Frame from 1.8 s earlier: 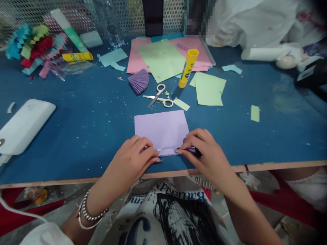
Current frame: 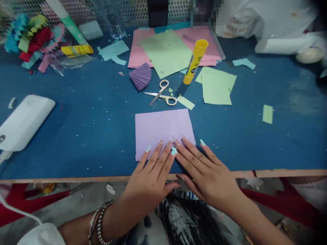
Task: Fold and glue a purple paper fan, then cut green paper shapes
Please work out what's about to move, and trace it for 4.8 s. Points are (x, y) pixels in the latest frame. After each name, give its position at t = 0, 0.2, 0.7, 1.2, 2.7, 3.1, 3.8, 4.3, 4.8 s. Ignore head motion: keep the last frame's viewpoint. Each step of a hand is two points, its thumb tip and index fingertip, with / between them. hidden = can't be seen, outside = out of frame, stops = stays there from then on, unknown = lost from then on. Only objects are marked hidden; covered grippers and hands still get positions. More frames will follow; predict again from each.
purple paper sheet: (165, 133) (164, 133) (166, 135) (192, 171) (174, 177) (174, 176) (171, 172) stops
left hand: (178, 183)/(175, 154) (179, 182)/(175, 154) (161, 166)/(166, 155) (163, 174)/(167, 177) (158, 164)/(158, 163) (166, 177)/(176, 162) (174, 183)/(176, 162) (174, 181)/(177, 160) (168, 180)/(174, 166)
right hand: (182, 174)/(174, 154) (183, 174)/(174, 153) (203, 167)/(208, 137) (233, 167)/(218, 152) (191, 163)/(183, 158) (194, 161)/(182, 160) (184, 177)/(178, 159) (182, 182)/(178, 156) (173, 192)/(170, 160)

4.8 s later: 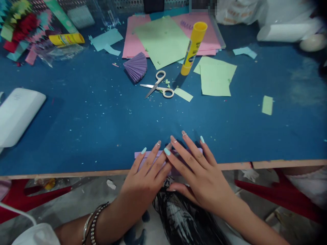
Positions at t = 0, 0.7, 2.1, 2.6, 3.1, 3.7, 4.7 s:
purple paper sheet: (168, 164) (168, 165) (169, 164) (170, 164) (169, 164) (169, 164) (171, 143)
left hand: (164, 173)/(170, 160) (166, 175)/(177, 160) (166, 174)/(181, 163) stops
right hand: (169, 185)/(166, 153) (190, 155)/(185, 147) (185, 153)/(188, 154) (186, 151)/(189, 155) (184, 150)/(191, 156) (187, 149)/(189, 155) (199, 183)/(193, 174)

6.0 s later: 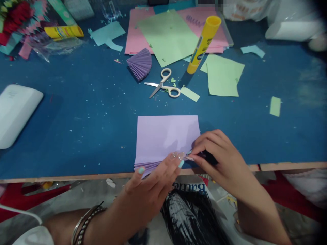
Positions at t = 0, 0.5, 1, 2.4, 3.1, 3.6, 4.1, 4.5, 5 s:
left hand: (170, 187)/(181, 168) (170, 183)/(178, 162) (166, 176)/(177, 157) (167, 176)/(174, 153) (163, 172)/(172, 151) (163, 170)/(171, 152) (161, 169)/(173, 151) stops
right hand: (192, 155)/(194, 156) (192, 155)/(194, 156) (192, 155)/(195, 156) (193, 151)/(194, 150) (192, 150)/(191, 147) (183, 167)/(179, 157) (175, 174)/(172, 153) (176, 173)/(172, 151) (183, 171)/(173, 152)

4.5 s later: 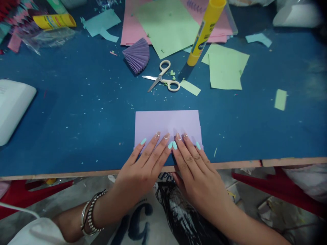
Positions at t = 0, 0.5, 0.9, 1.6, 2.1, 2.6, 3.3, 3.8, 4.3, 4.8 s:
right hand: (175, 169)/(171, 148) (182, 168)/(172, 149) (182, 168)/(172, 147) (184, 167)/(172, 150) (181, 167)/(173, 159) (181, 168)/(172, 159) (181, 170)/(171, 156) (180, 171)/(171, 157) (179, 170)/(170, 157) (182, 167)/(171, 155)

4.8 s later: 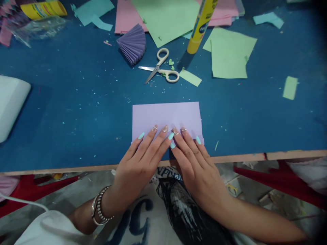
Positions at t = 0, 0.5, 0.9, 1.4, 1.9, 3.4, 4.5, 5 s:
purple paper sheet: (167, 125) (167, 125) (167, 125) (167, 125) (168, 125) (171, 180) (166, 152) (167, 156)
left hand: (158, 153)/(170, 137) (158, 154)/(171, 137) (168, 166)/(169, 139) (160, 153)/(167, 143) (159, 149)/(165, 142) (155, 160)/(160, 149) (152, 135)/(151, 125) (150, 147)/(155, 140)
right hand: (181, 161)/(170, 149) (182, 160)/(171, 147) (178, 165)/(172, 149) (179, 167)/(171, 147) (183, 163)/(175, 146) (193, 150)/(181, 153) (183, 135)/(177, 127) (182, 142)/(176, 138)

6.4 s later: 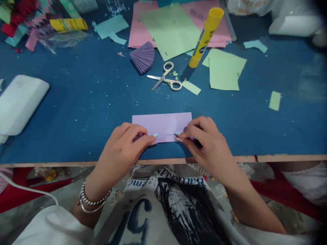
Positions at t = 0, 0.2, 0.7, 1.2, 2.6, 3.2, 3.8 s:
purple paper sheet: (162, 128) (162, 128) (165, 134) (163, 147) (165, 150) (165, 140) (161, 133)
left hand: (151, 145)/(153, 139) (154, 150)/(154, 139) (149, 143)/(153, 141) (152, 135)/(155, 132) (151, 145)/(154, 136) (147, 138)/(154, 131) (147, 145)/(154, 138)
right hand: (183, 137)/(183, 139) (184, 138)/(183, 139) (189, 146)/(183, 141) (184, 135)/(178, 134) (182, 142)/(179, 141) (185, 135)/(180, 134) (182, 141)/(177, 137)

